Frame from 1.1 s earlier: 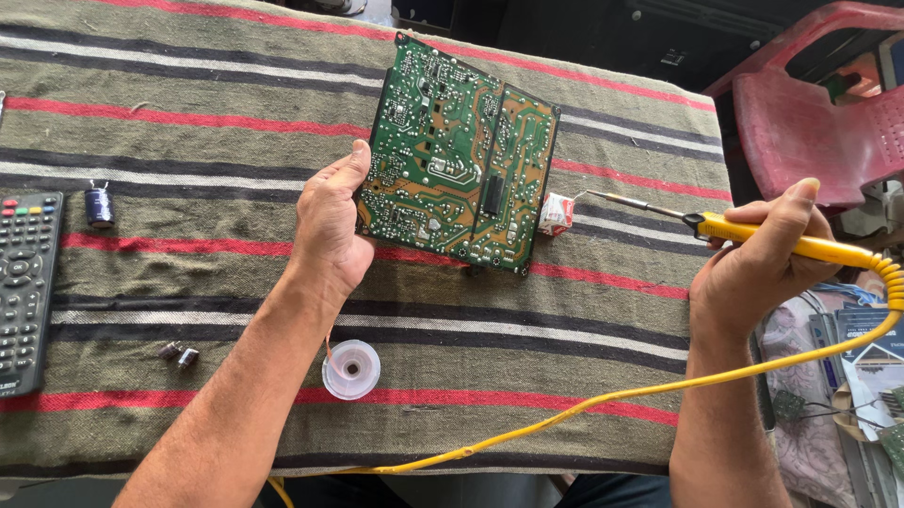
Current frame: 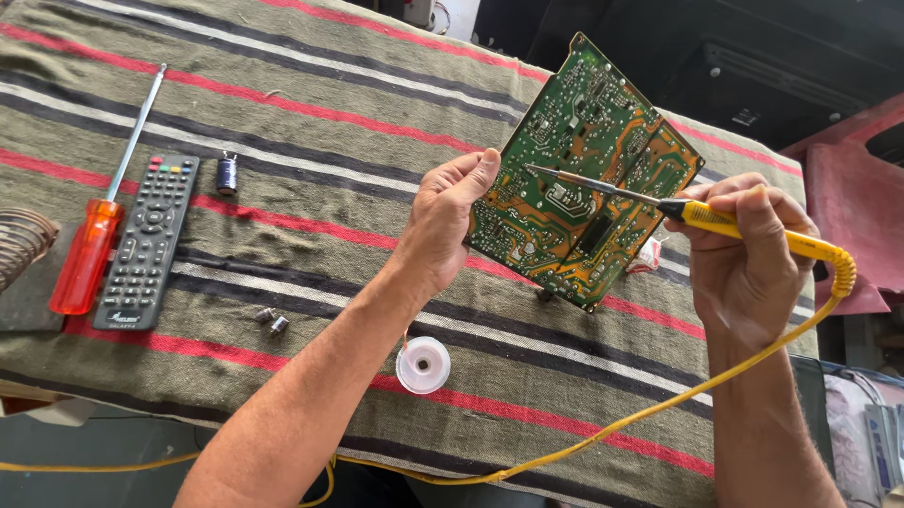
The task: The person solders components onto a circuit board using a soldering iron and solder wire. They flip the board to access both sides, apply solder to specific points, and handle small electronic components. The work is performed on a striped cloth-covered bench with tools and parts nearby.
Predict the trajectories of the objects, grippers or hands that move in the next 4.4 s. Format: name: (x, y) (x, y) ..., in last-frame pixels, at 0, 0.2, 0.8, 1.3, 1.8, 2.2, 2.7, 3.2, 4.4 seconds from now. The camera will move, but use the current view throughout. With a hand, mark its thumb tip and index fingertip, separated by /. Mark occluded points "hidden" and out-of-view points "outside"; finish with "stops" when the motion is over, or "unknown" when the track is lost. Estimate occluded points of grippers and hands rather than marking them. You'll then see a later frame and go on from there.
green and orange circuit board: (582, 175) (587, 174) (595, 175) (593, 178) (589, 180) (581, 180) (589, 179) (591, 179) (604, 178)
yellow soldering iron: (702, 216) (704, 216) (717, 205) (749, 97) (711, 124) (709, 209) (707, 260) (691, 262) (803, 336)
left hand: (491, 153)/(517, 172) (492, 153)/(518, 169) (497, 158)/(528, 166) (495, 160)/(529, 169) (494, 159)/(526, 168) (491, 157)/(521, 170) (495, 154)/(522, 171) (494, 154)/(521, 171) (510, 150)/(534, 160)
right hand: (764, 197)/(716, 215) (765, 196)/(718, 214) (766, 180)/(724, 202) (749, 61)/(751, 75) (667, 148)/(664, 135) (689, 211)/(693, 195) (722, 260)/(723, 252) (714, 259)/(704, 260) (863, 333)/(830, 336)

